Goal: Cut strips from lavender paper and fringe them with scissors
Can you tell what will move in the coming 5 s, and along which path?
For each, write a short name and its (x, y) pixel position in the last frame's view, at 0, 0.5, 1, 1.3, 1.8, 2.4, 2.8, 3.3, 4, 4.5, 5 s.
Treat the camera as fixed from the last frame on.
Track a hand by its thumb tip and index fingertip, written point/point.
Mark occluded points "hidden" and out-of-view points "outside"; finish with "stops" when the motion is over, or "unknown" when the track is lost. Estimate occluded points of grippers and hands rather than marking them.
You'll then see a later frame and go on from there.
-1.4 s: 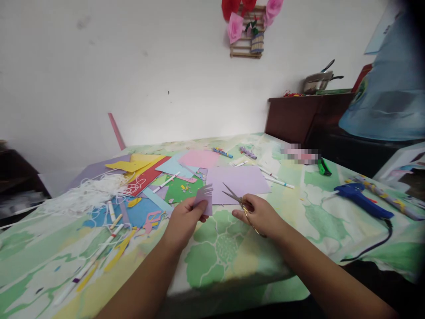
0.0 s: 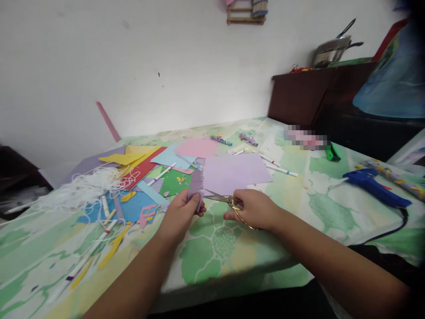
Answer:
fringed lavender paper strip: (197, 188) (202, 191) (207, 193) (207, 193) (208, 195) (207, 195) (209, 195) (205, 198) (208, 200) (204, 200) (200, 188)
left hand: (202, 194)/(202, 202) (206, 197)/(205, 210) (210, 200)/(210, 214) (209, 201)/(211, 214) (208, 203)/(210, 215) (208, 202)/(208, 216) (209, 202)/(211, 216) (201, 202)/(208, 209) (201, 204)/(210, 214) (197, 205)/(206, 217) (202, 197)/(204, 208)
right hand: (225, 217)/(237, 207) (224, 222)/(238, 214) (223, 223)/(237, 216) (223, 224)/(236, 214) (222, 227)/(236, 216) (223, 228)/(239, 215) (225, 228)/(241, 215) (225, 230)/(241, 217) (226, 230)/(241, 219) (226, 229)/(241, 218) (229, 228)/(243, 217)

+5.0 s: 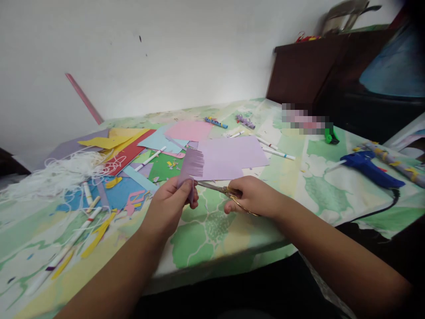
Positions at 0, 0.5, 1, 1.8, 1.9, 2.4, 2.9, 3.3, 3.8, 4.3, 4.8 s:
fringed lavender paper strip: (191, 172) (188, 171) (201, 182) (201, 180) (201, 181) (200, 180) (200, 179) (202, 183) (190, 173) (189, 172) (198, 177)
left hand: (193, 181)/(195, 193) (195, 183)/(194, 191) (202, 188)/(200, 202) (202, 186)/(202, 203) (202, 187)/(203, 202) (195, 184)/(201, 197) (197, 184)/(202, 197) (198, 184)/(203, 200) (193, 180)/(199, 188) (196, 181)/(198, 187) (203, 185)/(205, 195)

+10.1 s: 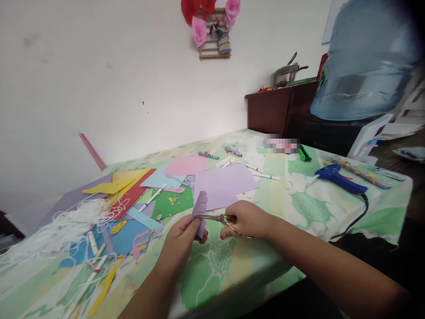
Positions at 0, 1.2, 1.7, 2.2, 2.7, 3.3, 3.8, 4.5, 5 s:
fringed lavender paper strip: (200, 209) (201, 220) (192, 204) (199, 206) (200, 206) (199, 207) (200, 208) (203, 211) (203, 212)
left hand: (202, 219)/(205, 231) (204, 218)/(205, 229) (198, 215)/(197, 218) (202, 217)/(205, 223) (202, 219)/(205, 224) (200, 218)/(204, 228) (199, 219)/(203, 231) (202, 221)/(205, 235) (203, 222)/(205, 237)

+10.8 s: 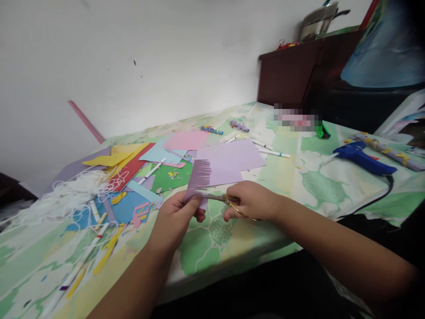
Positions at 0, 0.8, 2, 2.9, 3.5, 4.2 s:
fringed lavender paper strip: (198, 182) (195, 182) (201, 185) (195, 198) (188, 193) (196, 197)
left hand: (201, 197)/(203, 206) (196, 195)/(201, 207) (199, 201)/(204, 212) (196, 195)/(199, 207) (196, 194)/(197, 196) (202, 200)/(202, 206)

